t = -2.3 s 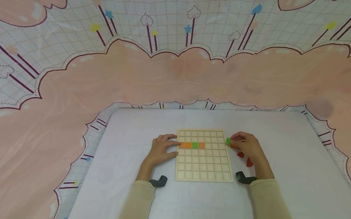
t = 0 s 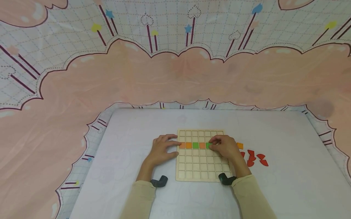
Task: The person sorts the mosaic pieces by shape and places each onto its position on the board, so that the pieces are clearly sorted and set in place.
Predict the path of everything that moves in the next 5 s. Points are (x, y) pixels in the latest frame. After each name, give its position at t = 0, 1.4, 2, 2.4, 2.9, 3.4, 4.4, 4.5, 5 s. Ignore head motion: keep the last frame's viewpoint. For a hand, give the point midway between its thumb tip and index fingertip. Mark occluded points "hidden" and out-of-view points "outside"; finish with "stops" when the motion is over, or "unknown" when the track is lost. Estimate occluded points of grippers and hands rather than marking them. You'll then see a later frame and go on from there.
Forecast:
orange square tile: (234, 145) (234, 145) (234, 145) (234, 145) (233, 145) (222, 145) (216, 146) stops
right hand: (206, 145) (235, 144) (236, 147) (237, 147) (234, 145) (219, 144) (212, 143) stops

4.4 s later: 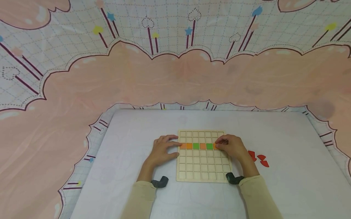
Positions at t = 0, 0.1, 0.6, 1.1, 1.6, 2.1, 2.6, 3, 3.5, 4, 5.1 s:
orange square tile: hidden hidden hidden hidden (237, 146) (238, 146) (235, 145) (229, 145) (222, 146) stops
right hand: (212, 144) (212, 144) (213, 145) (219, 143) (234, 146) (235, 147) (233, 145) (225, 144) (220, 144) stops

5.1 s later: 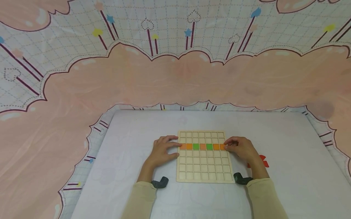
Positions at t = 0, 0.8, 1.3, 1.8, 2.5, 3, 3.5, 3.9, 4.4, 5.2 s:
red quarter-circle tile: (242, 156) (242, 156) (242, 155) (242, 155) (231, 149) (209, 149) (193, 150) (186, 151) (183, 152) (183, 154)
right hand: (221, 146) (236, 150) (237, 156) (238, 157) (226, 149) (205, 150) (189, 150) (182, 150) (179, 151) (179, 152)

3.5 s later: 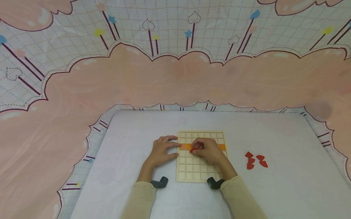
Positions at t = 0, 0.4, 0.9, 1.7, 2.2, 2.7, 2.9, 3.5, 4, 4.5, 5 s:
red quarter-circle tile: (192, 150) (186, 151) (183, 153) stops
right hand: (189, 150) (182, 151) (179, 151) (179, 152) (180, 153) (182, 152) (187, 151) (216, 142) (235, 145) (243, 152) (244, 155)

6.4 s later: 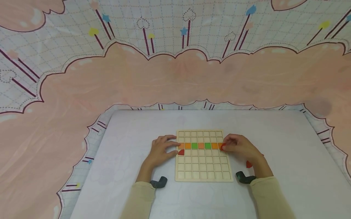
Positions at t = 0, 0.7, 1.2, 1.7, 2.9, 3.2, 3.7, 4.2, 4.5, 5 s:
red quarter-circle tile: (223, 147) (198, 149) (190, 150) (188, 152) stops
right hand: (219, 146) (195, 149) (188, 148) (186, 150) (187, 151) (187, 151) (188, 152) (191, 152) (200, 151) (225, 150)

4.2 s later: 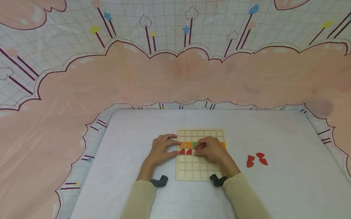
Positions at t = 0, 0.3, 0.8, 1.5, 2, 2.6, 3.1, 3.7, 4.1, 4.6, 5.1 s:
red quarter-circle tile: (260, 155) (260, 155) (260, 155) (260, 155) (260, 155) (248, 155) (235, 149) (232, 150) (227, 149) (215, 150) (204, 150)
red quarter-circle tile: (251, 158) (251, 158) (251, 158) (251, 158) (251, 158) (244, 159) (239, 160) (234, 162) (234, 162) (234, 162) hidden
red quarter-circle tile: (264, 161) (264, 161) (264, 161) (264, 161) (264, 161) (254, 161) hidden hidden hidden hidden hidden
right hand: (191, 151) (201, 150) (225, 150) (251, 151) (256, 154) (247, 156) (236, 154) (230, 156) (223, 150) (211, 148) (202, 149)

